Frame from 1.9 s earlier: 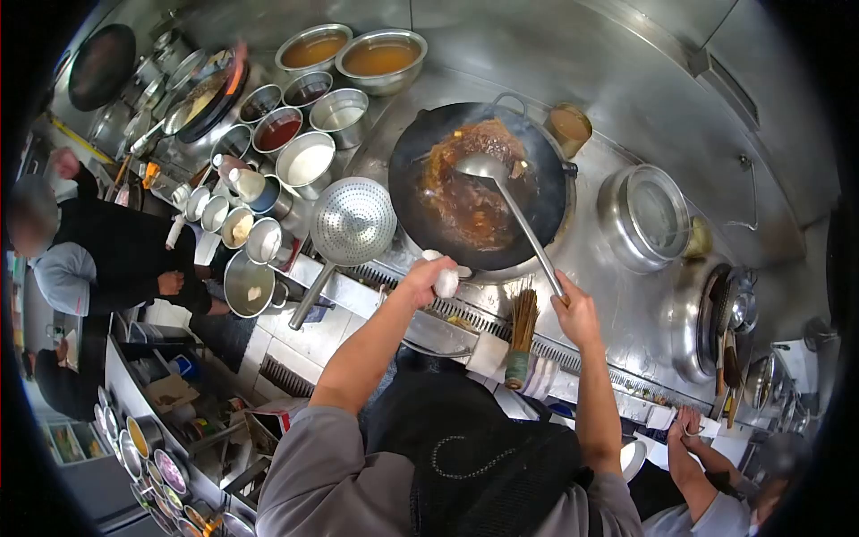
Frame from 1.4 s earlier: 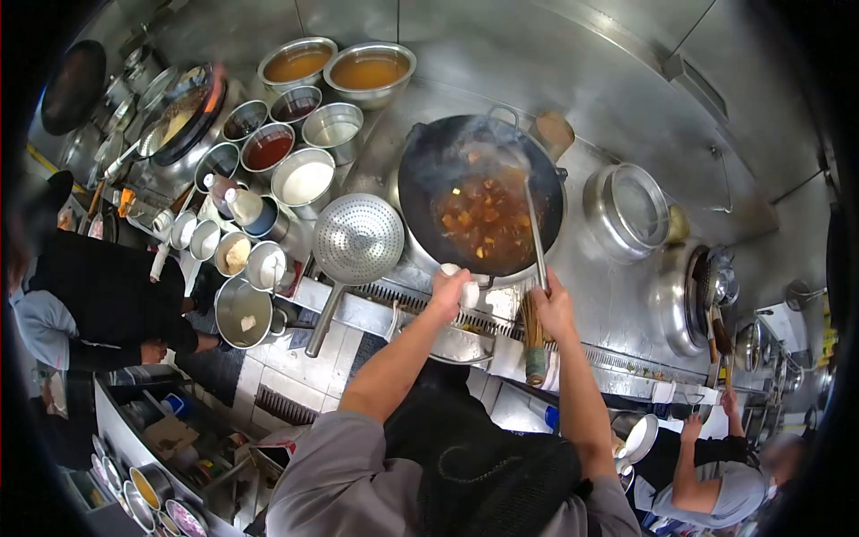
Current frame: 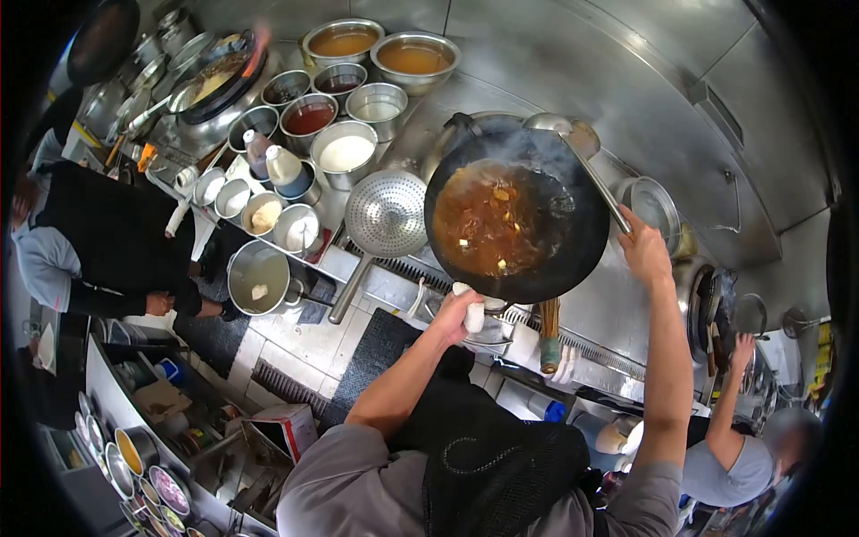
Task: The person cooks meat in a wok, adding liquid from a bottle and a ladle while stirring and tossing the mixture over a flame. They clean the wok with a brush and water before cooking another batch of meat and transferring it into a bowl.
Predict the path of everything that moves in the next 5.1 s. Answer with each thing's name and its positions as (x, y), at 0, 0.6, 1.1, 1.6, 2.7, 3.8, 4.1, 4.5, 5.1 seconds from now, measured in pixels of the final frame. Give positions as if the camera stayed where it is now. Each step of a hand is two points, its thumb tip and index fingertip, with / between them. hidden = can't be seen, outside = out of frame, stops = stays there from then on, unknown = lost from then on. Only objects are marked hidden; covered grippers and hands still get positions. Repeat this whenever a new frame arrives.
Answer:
black wok: (517, 212) (507, 210) (503, 206) (484, 182) (525, 190) (512, 187) stops
long steel ladle with wooden grip: (588, 168) (581, 152) (558, 130) (488, 84) (680, 254) (608, 261) (623, 266) (603, 308) (586, 312)
white cloth: (471, 311) (456, 314) (445, 315) (432, 309) (490, 277) (405, 286) stops
browned meat pieces: (491, 222) (462, 220) (439, 213) (394, 218) (385, 224) (385, 224) (385, 224) (387, 225) (390, 236)
left hand: (480, 292)/(483, 289) (466, 293)/(465, 296) (451, 291)/(453, 298) (437, 284)/(463, 287) (501, 255)/(500, 254) (408, 292)/(387, 279) (377, 287)/(362, 270) (376, 293)/(368, 299) (407, 334)/(405, 332)
right hand: (624, 234)/(625, 201) (636, 213)/(629, 179) (632, 190)/(620, 153) (591, 110)/(564, 80) (663, 278)/(669, 275) (620, 321)/(620, 303) (609, 330)/(622, 307) (588, 356)/(601, 337) (494, 320)/(488, 302)

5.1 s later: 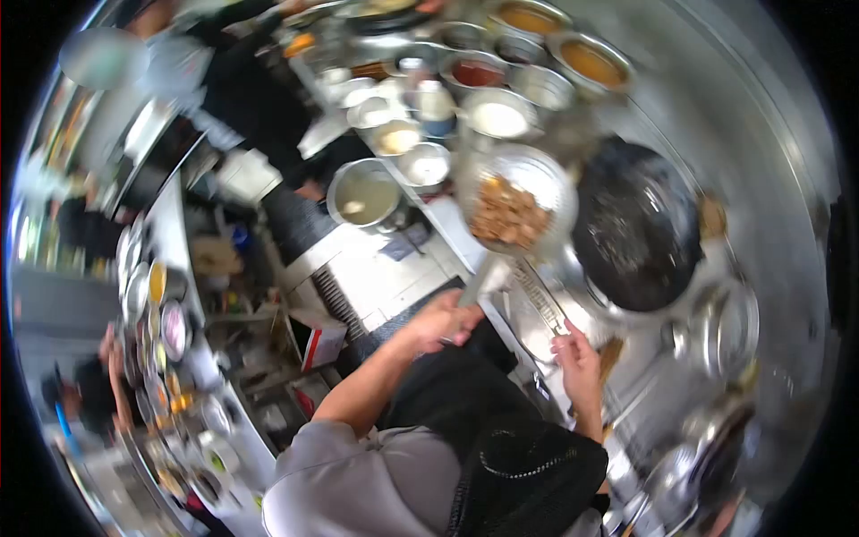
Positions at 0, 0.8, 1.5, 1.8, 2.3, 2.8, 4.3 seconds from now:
perforated steel strainer: (517, 201) (403, 227) (260, 387) (267, 390) (275, 368) (276, 381) (232, 517)
browned meat pieces: (509, 213) (409, 249) (269, 397) (274, 400) (281, 378) (282, 389) (257, 523)
small steel bowl: hidden outside outside outside outside outside (251, 533)
left hand: (481, 308)/(479, 306) (319, 407)/(324, 404) outside outside outside outside (262, 533)/outside
right hand: (561, 340)/(564, 321) (455, 347)/(449, 339) (282, 451)/(282, 444) (274, 453)/(276, 447) (278, 430)/(281, 423) (275, 440)/(278, 433) (237, 520)/(228, 512)

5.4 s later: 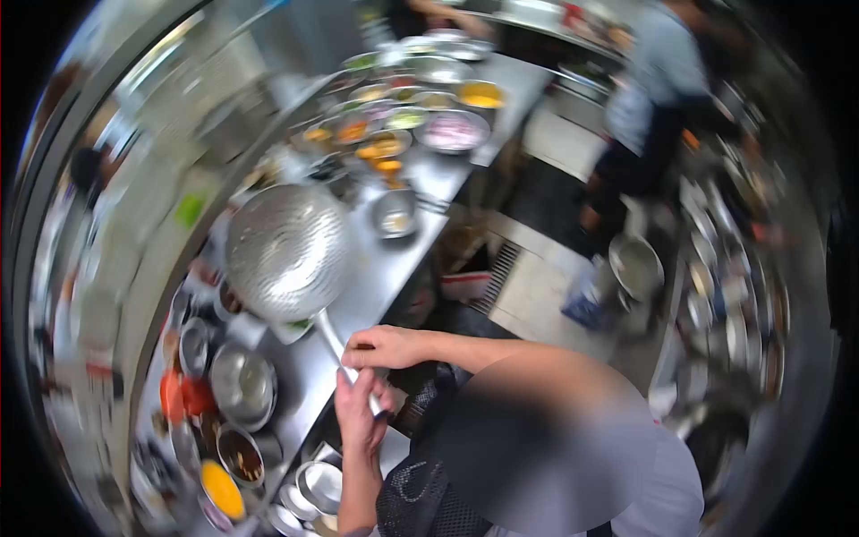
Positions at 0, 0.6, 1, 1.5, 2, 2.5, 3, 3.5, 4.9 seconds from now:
long steel ladle with wooden grip: hidden outside outside outside outside (696, 501) outside outside (677, 521)
perforated steel strainer: (287, 252) (724, 349) (739, 422) (719, 475) (714, 494) (716, 473) (734, 462) (722, 472) (732, 448)
left hand: (369, 367)/(366, 361) (646, 416)/(647, 406) (691, 442)/(692, 436) (699, 476)/(695, 476) (707, 491)/(705, 491) (701, 478)/(702, 474) (708, 471)/(710, 465) (706, 471)/(704, 475) (707, 457)/(714, 441)
right hand: (352, 357)/(359, 354) outside outside outside outside (667, 520)/(677, 516) outside outside outside

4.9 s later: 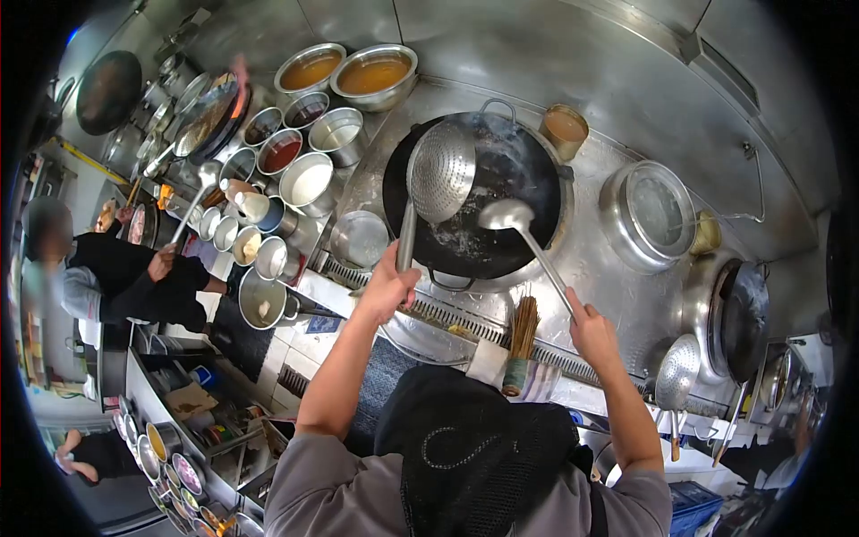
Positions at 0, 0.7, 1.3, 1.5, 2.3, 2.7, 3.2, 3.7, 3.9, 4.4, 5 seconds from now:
long steel ladle with wooden grip: (544, 262) (506, 229) (597, 313) (590, 330) (579, 336) stops
white cloth: (366, 305) (366, 305) (366, 305) (366, 305) (370, 306) (405, 289) (435, 281) stops
perforated steel strainer: (442, 172) (458, 153) (320, 206) (336, 233) (354, 236) stops
bamboo wok brush: (519, 345) (519, 345) (519, 345) (519, 345) (538, 355) (516, 250) (465, 239) (434, 207) (518, 231) (443, 232) (424, 207)
left hand: (421, 270)/(409, 241) (428, 280)/(408, 239) (316, 319)/(305, 291) (316, 326)/(316, 311) (377, 313)/(365, 296) (390, 273)/(412, 273) (452, 283)/(451, 276) (450, 285)/(451, 281) (445, 280)/(449, 274) (445, 279)/(445, 274) (442, 274)/(446, 272)
right hand: (575, 320)/(570, 286) (526, 299)/(533, 265) (582, 372)/(596, 344) (572, 375)/(590, 352) (525, 390)/(553, 366) (522, 297)/(539, 266) (485, 254)/(495, 234) (444, 230)/(457, 213) (523, 250)/(533, 223) (462, 254)/(470, 234) (435, 235)/(448, 214)

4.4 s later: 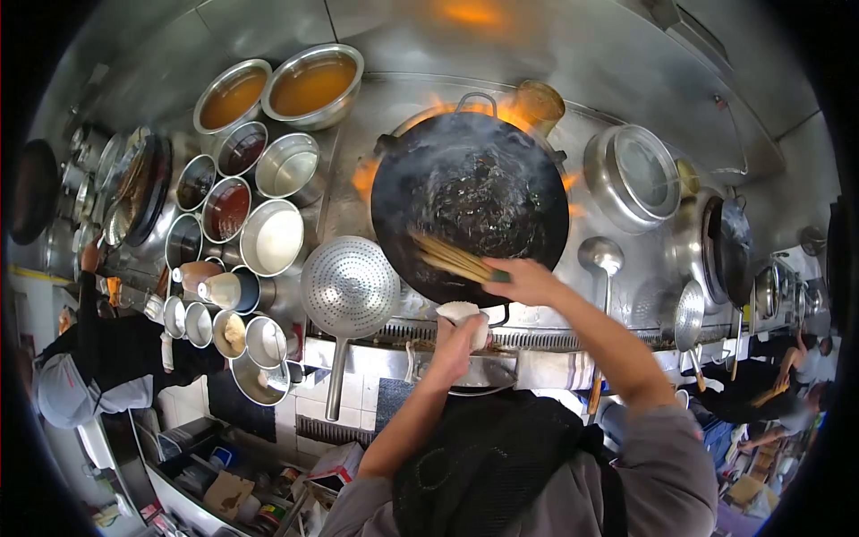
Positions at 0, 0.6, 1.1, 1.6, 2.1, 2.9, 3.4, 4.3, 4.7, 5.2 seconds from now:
black wok: (468, 209) (469, 208) (468, 209) (467, 209) (466, 209) (470, 210) (472, 209) (542, 212) (538, 204) (469, 210)
white cloth: (463, 320) (467, 320) (468, 322) (468, 321) (466, 317) (467, 319) (474, 323) (521, 359) (504, 343) (458, 320)
bamboo wok brush: (459, 260) (429, 237) (455, 194) (499, 283) (510, 213) (439, 239) (620, 314) (635, 276) (532, 316) (715, 274)
left hand: (480, 314)/(475, 305) (477, 310)/(475, 304) (477, 310)/(478, 307) (478, 312)/(475, 307) (480, 312)/(483, 310) (474, 310)/(474, 303) (475, 307)/(471, 298) (514, 348)/(488, 325) (500, 336)/(479, 312) (460, 303)/(453, 295)
right hand: (492, 283)/(489, 255) (457, 270)/(458, 239) (470, 227)/(479, 200) (524, 281)/(513, 263) (530, 231)/(528, 211) (468, 266)/(468, 238) (598, 358)/(625, 333) (651, 282)/(632, 270) (562, 346)/(568, 310) (665, 318)/(706, 297)

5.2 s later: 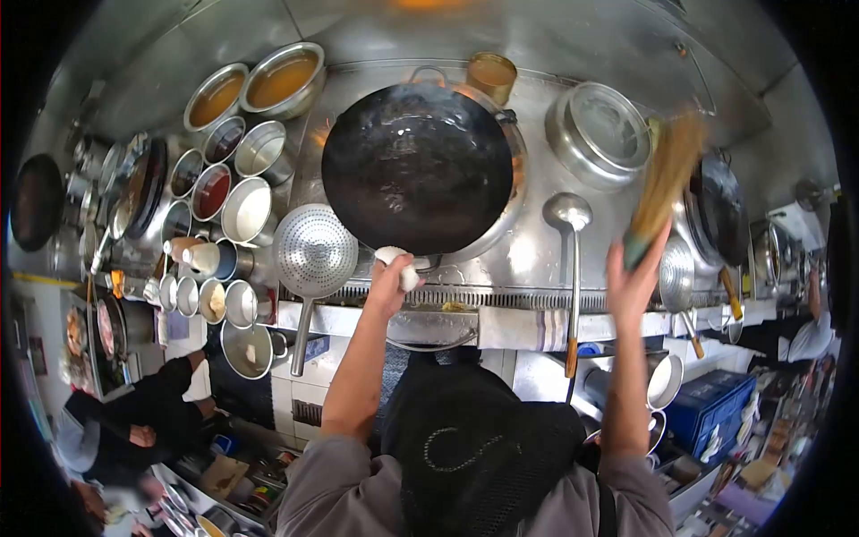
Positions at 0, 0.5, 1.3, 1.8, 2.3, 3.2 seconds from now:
bamboo wok brush: (662, 188) (557, 312) (619, 17) (440, 146) (400, 158) (383, 220)
right hand: (615, 247)/(660, 219) (555, 346)/(579, 318) (589, 58)/(632, 41) (448, 184)/(456, 156) (402, 188)/(411, 159) (420, 237)/(407, 211)

